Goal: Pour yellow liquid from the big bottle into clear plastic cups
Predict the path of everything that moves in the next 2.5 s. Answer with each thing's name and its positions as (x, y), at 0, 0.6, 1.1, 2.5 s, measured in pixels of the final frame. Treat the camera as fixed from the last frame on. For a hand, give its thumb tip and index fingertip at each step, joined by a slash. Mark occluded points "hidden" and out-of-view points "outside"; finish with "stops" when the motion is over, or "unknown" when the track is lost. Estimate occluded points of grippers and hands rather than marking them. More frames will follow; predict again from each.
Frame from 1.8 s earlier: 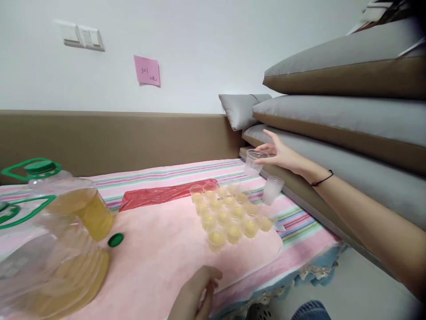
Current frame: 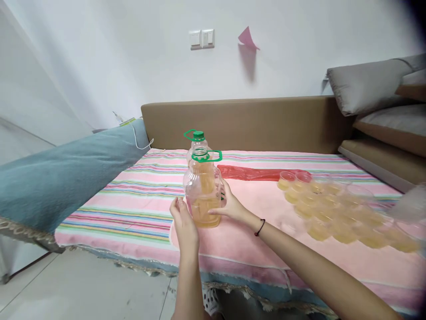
large uncapped plastic bottle with pink label: (203, 190) (216, 192) (328, 246) outside
left hand: (179, 201)/(179, 197) (179, 203)/(189, 198) (307, 265)/(287, 219) outside/(398, 294)
right hand: (208, 214)/(218, 174) (216, 207)/(229, 177) (352, 257)/(332, 209) outside

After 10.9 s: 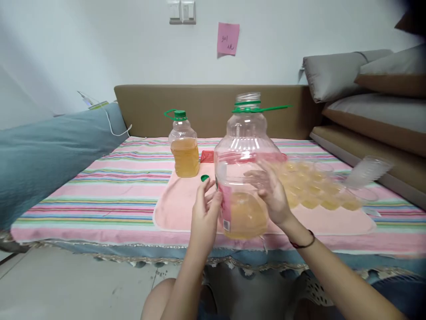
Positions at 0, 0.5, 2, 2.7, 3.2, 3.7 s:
large uncapped plastic bottle with pink label: (247, 174) (194, 169) stops
clear plastic cup: (267, 195) (267, 195) (270, 194) (255, 160) stops
left hand: (218, 189)/(212, 179) (185, 189)/(174, 187) (278, 199)/(259, 179) (262, 160)/(246, 149) (257, 159)/(243, 149) (258, 161)/(244, 149)
right hand: (261, 190)/(257, 161) (197, 183)/(207, 161) (290, 213)/(289, 219) (277, 219)/(274, 219) unknown

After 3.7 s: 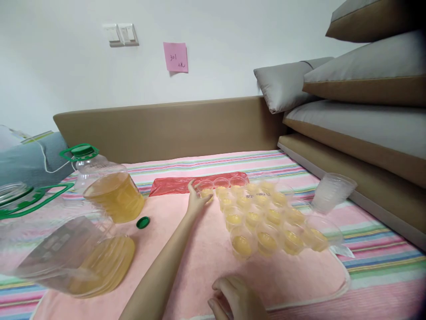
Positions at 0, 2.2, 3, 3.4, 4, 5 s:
large uncapped plastic bottle with pink label: (70, 249) (70, 249) (70, 249) (70, 249) (70, 249) (45, 290)
clear plastic cup: hidden (341, 182) (206, 279) (204, 281) hidden hidden

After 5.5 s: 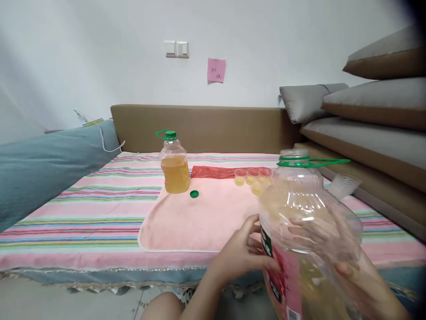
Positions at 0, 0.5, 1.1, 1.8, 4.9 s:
large uncapped plastic bottle with pink label: (310, 251) (357, 285) (385, 306) (380, 296) (366, 280)
left hand: (283, 272)/(268, 220) (335, 301)/(318, 255) (338, 297)/(323, 254) (331, 280)/(356, 277) (308, 262)/(356, 265)

